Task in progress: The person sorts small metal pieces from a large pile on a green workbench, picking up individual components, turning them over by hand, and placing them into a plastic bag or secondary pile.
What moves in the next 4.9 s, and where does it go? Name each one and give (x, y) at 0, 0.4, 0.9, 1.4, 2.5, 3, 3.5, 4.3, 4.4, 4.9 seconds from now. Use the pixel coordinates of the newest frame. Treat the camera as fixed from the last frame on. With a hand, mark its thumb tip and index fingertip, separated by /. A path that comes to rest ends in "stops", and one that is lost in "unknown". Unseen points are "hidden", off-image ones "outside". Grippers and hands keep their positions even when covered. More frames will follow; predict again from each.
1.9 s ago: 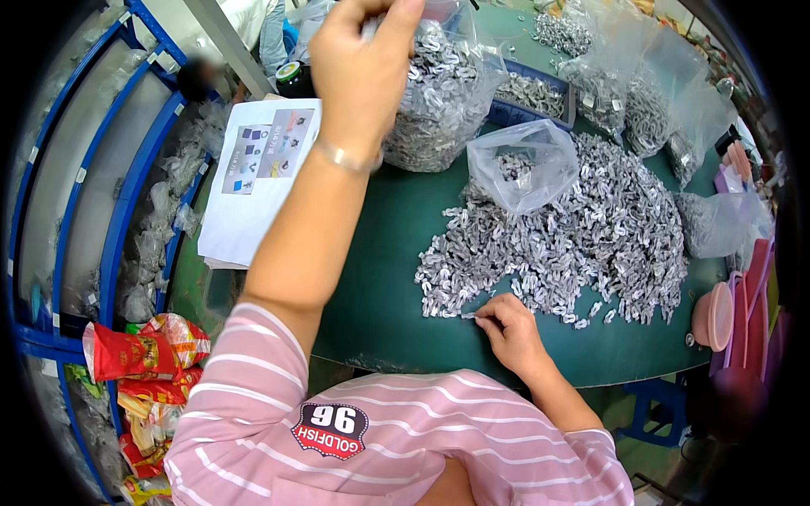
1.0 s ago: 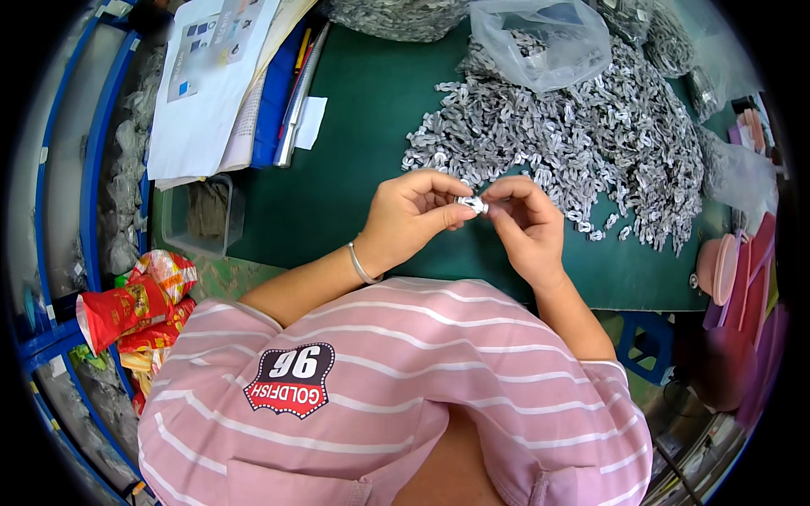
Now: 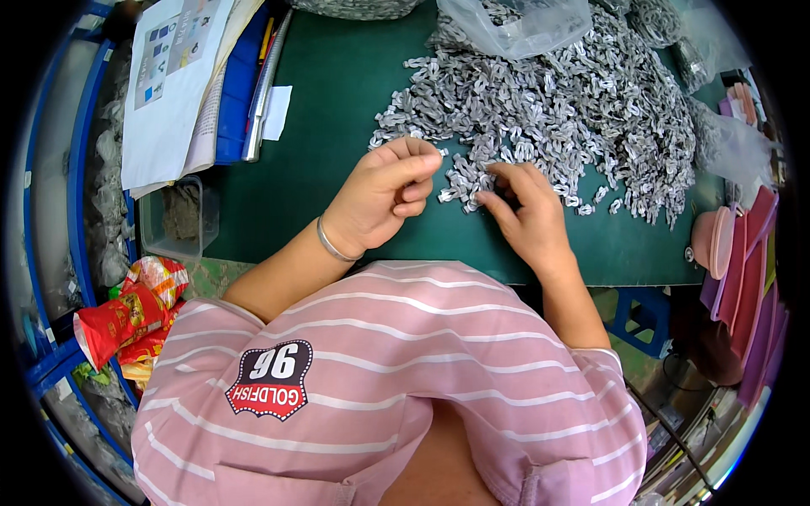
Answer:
small silver metal piece: hidden (471, 185) (474, 194) (452, 191) hidden hidden hidden hidden hidden hidden
small silver metal piece: hidden hidden hidden hidden hidden hidden (470, 179) (468, 189) (450, 196) hidden
handful of silver metal pieces: hidden hidden hidden hidden (428, 179) (428, 181) (429, 183) (424, 184) (429, 201) (421, 181)
left hand: (427, 155)/(435, 156) (462, 196)/(461, 178) (459, 198)/(462, 188) (447, 177)/(462, 172) (461, 183)/(464, 170) (439, 159)/(451, 168) (463, 182)/(464, 179) (454, 181)/(466, 179) (446, 166)/(464, 175) (452, 182)/(453, 177)
right hand: (490, 195)/(498, 175) (484, 197)/(491, 178) (482, 205)/(488, 191) (508, 179)/(512, 166) (487, 194)/(504, 173) (493, 157)/(494, 143) (476, 180)/(483, 171) (475, 202)/(501, 171) (478, 204)/(491, 178) (495, 181)/(499, 172)

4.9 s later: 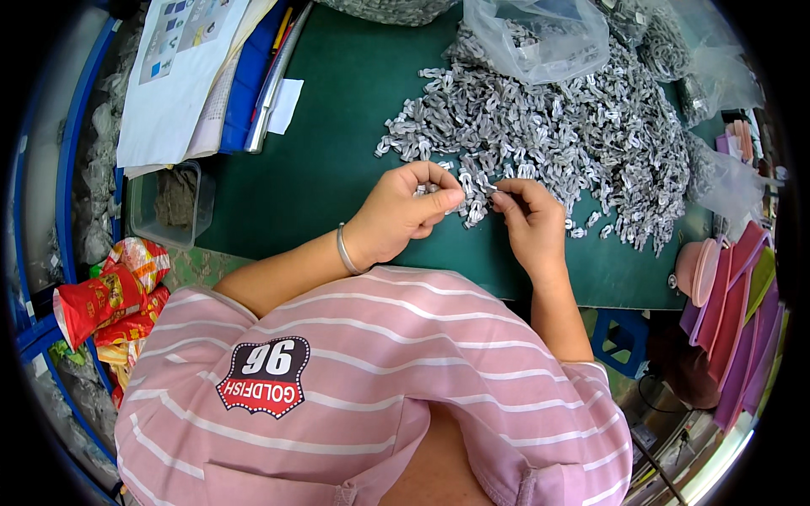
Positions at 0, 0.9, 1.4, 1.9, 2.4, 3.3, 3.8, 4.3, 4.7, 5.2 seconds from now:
small silver metal piece: (487, 190) (465, 204) hidden hidden hidden hidden hidden hidden hidden hidden
small silver metal piece: hidden hidden hidden hidden hidden (461, 190) (468, 203) (471, 208) (472, 198) (470, 216)
handful of silver metal pieces: (427, 191) (426, 214) (424, 204) (432, 203) (431, 204) (419, 189) (423, 197) (426, 199) (424, 196) (431, 207)
left hand: (457, 196)/(457, 190) (444, 186)/(466, 188) (450, 182)/(453, 183) (465, 209)/(465, 199) (466, 219)/(466, 204) (448, 187)/(447, 184) (459, 208)/(459, 199) (457, 199)/(464, 201) (461, 211)/(461, 194) (468, 223)/(465, 210)
right hand: (496, 197)/(500, 190) (503, 209)/(509, 196) (478, 213)/(489, 195) (485, 209)/(491, 200) (485, 219)/(486, 206) (475, 198)/(481, 189) (475, 212)/(484, 205) (476, 220)/(507, 192) (482, 206)/(489, 198) (478, 211)/(478, 202)

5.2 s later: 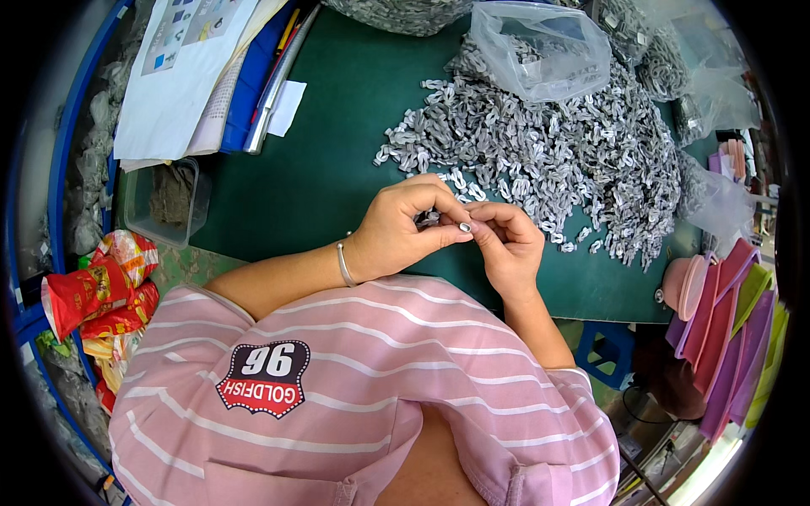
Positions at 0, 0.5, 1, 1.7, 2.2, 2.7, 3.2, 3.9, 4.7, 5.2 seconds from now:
small silver metal piece: (464, 228) (509, 180) hidden hidden hidden hidden hidden hidden hidden hidden
small silver metal piece: hidden hidden hidden hidden (468, 187) (462, 216) (451, 215) hidden hidden hidden
handful of silver metal pieces: (427, 218) (415, 189) (386, 179) (409, 189) (415, 195) (425, 212) (424, 223) (423, 206) (418, 214) (425, 199)
left hand: (462, 235)/(460, 222) (454, 195)/(446, 190) (418, 166)/(419, 170) (441, 188)/(438, 172) (447, 196)/(446, 174) (455, 224)/(457, 207) (451, 197)/(465, 199) (455, 211)/(456, 201) (439, 185)/(453, 189) (453, 204)/(452, 194)
right hand: (472, 223)/(473, 215) (514, 184)/(520, 174) (508, 143)/(509, 134) (479, 192)/(479, 189) (477, 196)/(481, 192) (471, 218)/(470, 212) (486, 222)/(491, 210) (488, 210)/(485, 204) (495, 203)/(499, 196) (481, 204)/(487, 198)

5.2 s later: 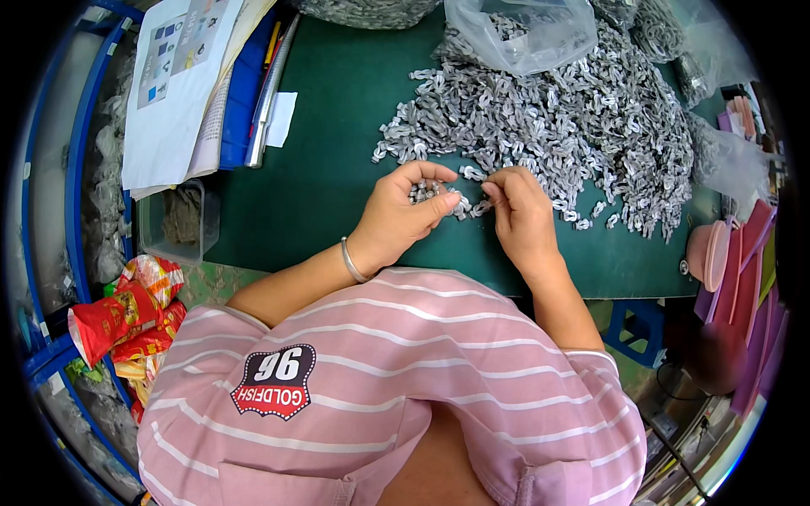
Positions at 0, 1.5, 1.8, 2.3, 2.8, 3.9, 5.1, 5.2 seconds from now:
small silver metal piece: hidden (503, 193) (470, 203) hidden hidden hidden hidden hidden
left hand: (455, 193)/(454, 183) (494, 195)/(494, 183) (471, 171)/(487, 183) (462, 190)/(461, 185) (470, 213)/(470, 195) (432, 141)/(431, 127) (460, 193)/(463, 178) (456, 187)/(463, 175)
right hand: (487, 190)/(492, 182) (512, 205)/(521, 199) (508, 211)/(518, 197) (494, 208)/(499, 203) (491, 216)/(487, 207) (468, 191)/(466, 176) (481, 194)/(485, 186) (481, 196)/(489, 185)

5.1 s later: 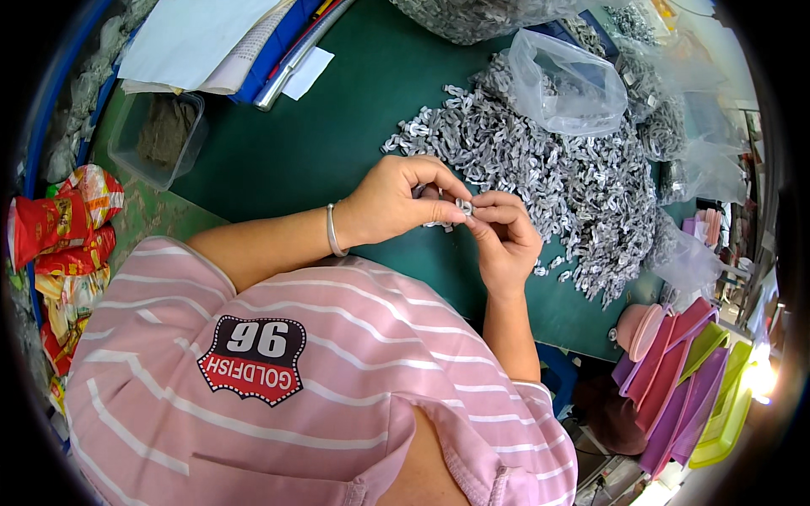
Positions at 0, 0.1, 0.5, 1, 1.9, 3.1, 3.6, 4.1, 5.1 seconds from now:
small silver metal piece: (464, 206) (467, 203) (428, 189) hidden hidden hidden hidden hidden hidden
small silver metal piece: hidden hidden hidden (445, 177) (451, 209) hidden hidden hidden hidden
small silver metal piece: hidden hidden hidden hidden hidden (459, 217) (404, 192) hidden hidden
handful of silver metal pieces: (419, 191) (418, 188) (405, 200) (397, 168) (411, 214) (423, 199) (390, 160) (400, 185) (405, 187)
left hand: (457, 209)/(464, 196) (455, 202)/(464, 194) (431, 173)/(449, 181) (429, 180)/(431, 171) (439, 194)/(458, 196) (447, 220)/(449, 210) (407, 162)/(414, 153) (434, 205)/(434, 189) (438, 205)/(435, 198)
right hand: (472, 216)/(480, 211) (471, 217)/(485, 211) (476, 204)/(488, 198) (465, 185)/(464, 179) (471, 221)/(494, 210) (460, 221)/(475, 202) (444, 199)/(450, 191) (447, 207)/(459, 202) (461, 223)/(469, 217)

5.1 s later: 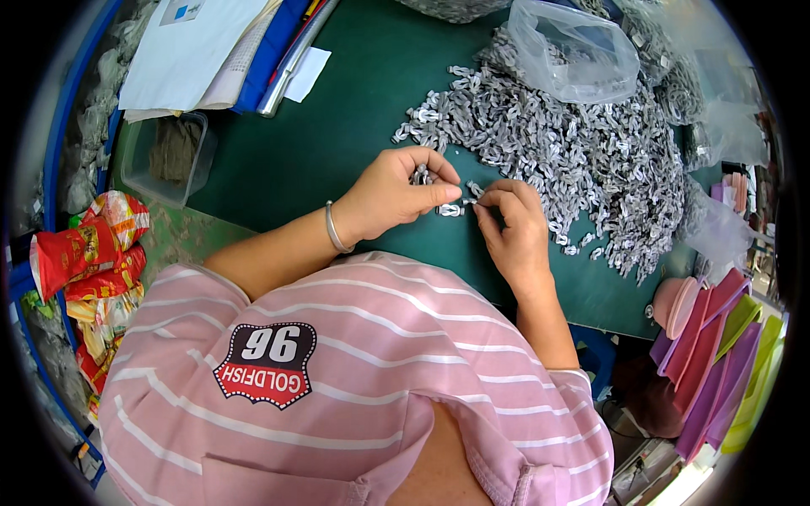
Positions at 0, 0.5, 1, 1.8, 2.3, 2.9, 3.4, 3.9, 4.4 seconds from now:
small silver metal piece: (470, 201) (473, 207) (479, 210) (477, 203) (475, 207) (474, 198) (575, 69) hidden hidden
handful of silver metal pieces: (421, 176) (431, 191) (429, 191) (434, 192) (436, 197) (432, 187) (420, 169) (437, 204) (437, 195)
left hand: (456, 191)/(454, 184) (462, 211)/(465, 197) (462, 202)/(469, 198) (468, 214)/(473, 195) (468, 217)/(474, 199) (470, 209)/(469, 196) (453, 166)/(459, 177) (458, 218)/(455, 215) (466, 217)/(466, 198)
right hand: (484, 207)/(491, 201) (484, 215)/(484, 205) (480, 222)/(526, 197) (483, 213)/(498, 204) (480, 214)/(496, 200) (485, 215)/(493, 201) (581, 96)/(587, 86) (484, 202)/(492, 194) (474, 209)/(478, 201)

